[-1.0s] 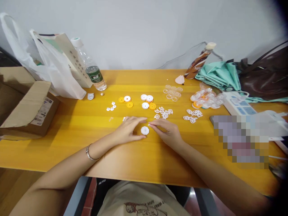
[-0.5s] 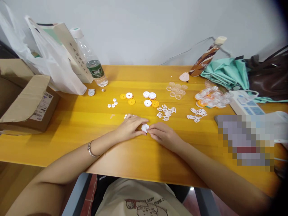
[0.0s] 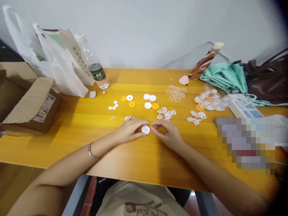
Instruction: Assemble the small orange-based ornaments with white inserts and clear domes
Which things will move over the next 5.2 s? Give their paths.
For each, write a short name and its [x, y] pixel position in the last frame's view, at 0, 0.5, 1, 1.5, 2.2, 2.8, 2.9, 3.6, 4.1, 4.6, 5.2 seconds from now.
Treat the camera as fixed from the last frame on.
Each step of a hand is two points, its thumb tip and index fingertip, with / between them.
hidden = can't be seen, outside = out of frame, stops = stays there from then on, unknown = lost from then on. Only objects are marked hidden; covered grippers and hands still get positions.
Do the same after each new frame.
white round base: [146, 130] [147, 128] [154, 110] [162, 94] [155, 91] [161, 85] [162, 84] [162, 87] [169, 85] [169, 88] [168, 93]
orange round disc: [155, 106] [155, 106] [155, 106] [155, 106] [155, 106] [155, 106] [155, 106] [151, 87] [153, 83] [158, 91] [156, 96]
left hand: [146, 135]/[149, 124] [146, 133]/[150, 124] [154, 107]/[157, 104] [161, 91]/[162, 89] [156, 83]/[151, 75] [141, 100]/[143, 97] [150, 106]/[151, 100] [150, 89]/[148, 90] [151, 86]/[158, 70] [160, 97]/[168, 78] [159, 102]/[164, 86]
right hand: [153, 129]/[150, 126] [148, 130]/[149, 125] [154, 114]/[157, 106] [158, 99]/[166, 92] [152, 101]/[154, 82] [158, 93]/[159, 76] [160, 92]/[160, 76] [160, 97]/[161, 78] [165, 96]/[169, 75] [162, 98]/[165, 76] [160, 103]/[165, 89]

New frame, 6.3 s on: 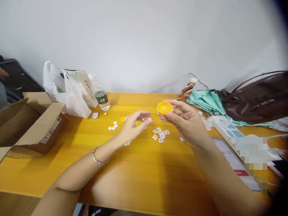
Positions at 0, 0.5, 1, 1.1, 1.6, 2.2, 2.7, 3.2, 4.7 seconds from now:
orange round disc: [164, 109] [174, 105] [159, 116] [151, 120] [143, 149] stops
white patterned cutout insert: hidden hidden hidden [140, 121] [133, 135] [130, 138] [157, 135] [159, 135] [148, 147]
right hand: [165, 113]/[165, 102] [177, 110]/[175, 98] [159, 122]/[157, 109] [154, 126]/[152, 113] [144, 153]/[142, 147] [154, 136]/[154, 134] [159, 137]/[159, 137] [160, 138]/[159, 138] [149, 149]/[149, 152]

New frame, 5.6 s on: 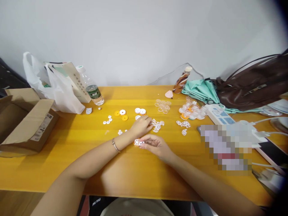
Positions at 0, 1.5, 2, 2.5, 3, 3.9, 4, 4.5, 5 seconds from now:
white patterned cutout insert: [139, 143] [137, 140] [136, 141] [136, 141] [137, 141] [136, 139] [137, 139] [138, 140] [139, 136]
left hand: [153, 125]/[152, 124] [133, 137]/[136, 134] [134, 139]/[138, 137] [134, 140]/[139, 139] [137, 141]/[141, 137] [135, 139]/[138, 139] [136, 140]/[139, 140] [137, 142]/[138, 144] [136, 142]/[140, 133]
right hand: [141, 146]/[140, 142] [138, 145]/[139, 141] [137, 146]/[139, 142] [137, 146]/[139, 143] [139, 140]/[140, 142] [137, 146]/[137, 139] [137, 146]/[137, 139] [138, 145]/[138, 140] [137, 144]/[137, 139]

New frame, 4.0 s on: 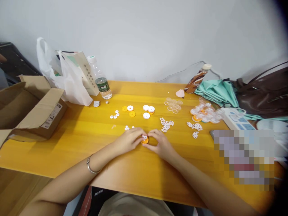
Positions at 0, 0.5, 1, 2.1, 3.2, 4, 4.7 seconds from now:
white round base: hidden hidden hidden [148, 143] hidden [147, 149] [145, 152]
orange round disc: [145, 140] [146, 141] [147, 138] [150, 140] [148, 143] [148, 146] [146, 148]
white patterned cutout insert: [144, 137] [146, 138] [148, 134] [150, 135] [147, 137] [147, 139] [146, 141]
small white cutout insert: [144, 137] [146, 135] [147, 134] [150, 135] hidden hidden hidden
clear plastic dome: hidden hidden hidden [156, 102] [146, 135] [146, 138] [146, 140]
left hand: [144, 138]/[146, 139] [145, 140]/[146, 142] [145, 140]/[149, 131] [156, 99]/[155, 95] [147, 139]/[146, 130] [145, 139]/[146, 133] [144, 139]/[147, 134]
right hand: [144, 144]/[144, 137] [144, 143]/[145, 138] [145, 142]/[145, 137] [149, 143]/[148, 135] [146, 145]/[144, 139] [146, 147]/[145, 142] [148, 148]/[146, 148]

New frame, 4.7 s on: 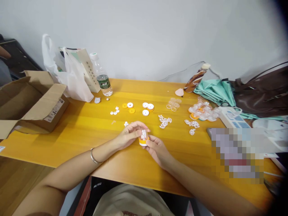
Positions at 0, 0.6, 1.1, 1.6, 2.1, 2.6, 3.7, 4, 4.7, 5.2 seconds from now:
left hand: [142, 132]/[145, 128] [142, 133]/[150, 128] [144, 129]/[148, 125] [146, 136]/[142, 130] [141, 131]/[149, 125] [141, 129]/[148, 122] [141, 130]/[147, 120] [139, 127]/[145, 119] [142, 131]/[146, 127] [140, 131]/[148, 123]
right hand: [145, 141]/[144, 141] [144, 142]/[141, 141] [143, 138]/[141, 135] [142, 141]/[142, 136] [144, 139]/[142, 140] [144, 140]/[141, 136] [144, 140]/[142, 139] [142, 141]/[141, 137] stops

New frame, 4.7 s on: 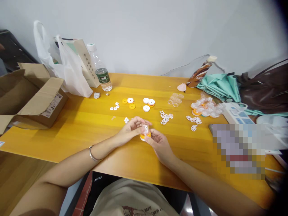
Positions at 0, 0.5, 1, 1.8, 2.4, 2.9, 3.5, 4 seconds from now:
left hand: [143, 127]/[147, 123] [140, 126]/[149, 119] [139, 121]/[151, 122] [144, 129]/[149, 129] [146, 136]/[151, 133] [145, 138]/[152, 136] [145, 139]/[152, 137] [145, 136]/[153, 128]
right hand: [143, 137]/[142, 132] [144, 137]/[142, 132] [146, 136]/[143, 133] [147, 139]/[144, 139] [147, 136]/[144, 139] [151, 139]/[145, 142] [148, 138]/[144, 140] [146, 135]/[141, 130]

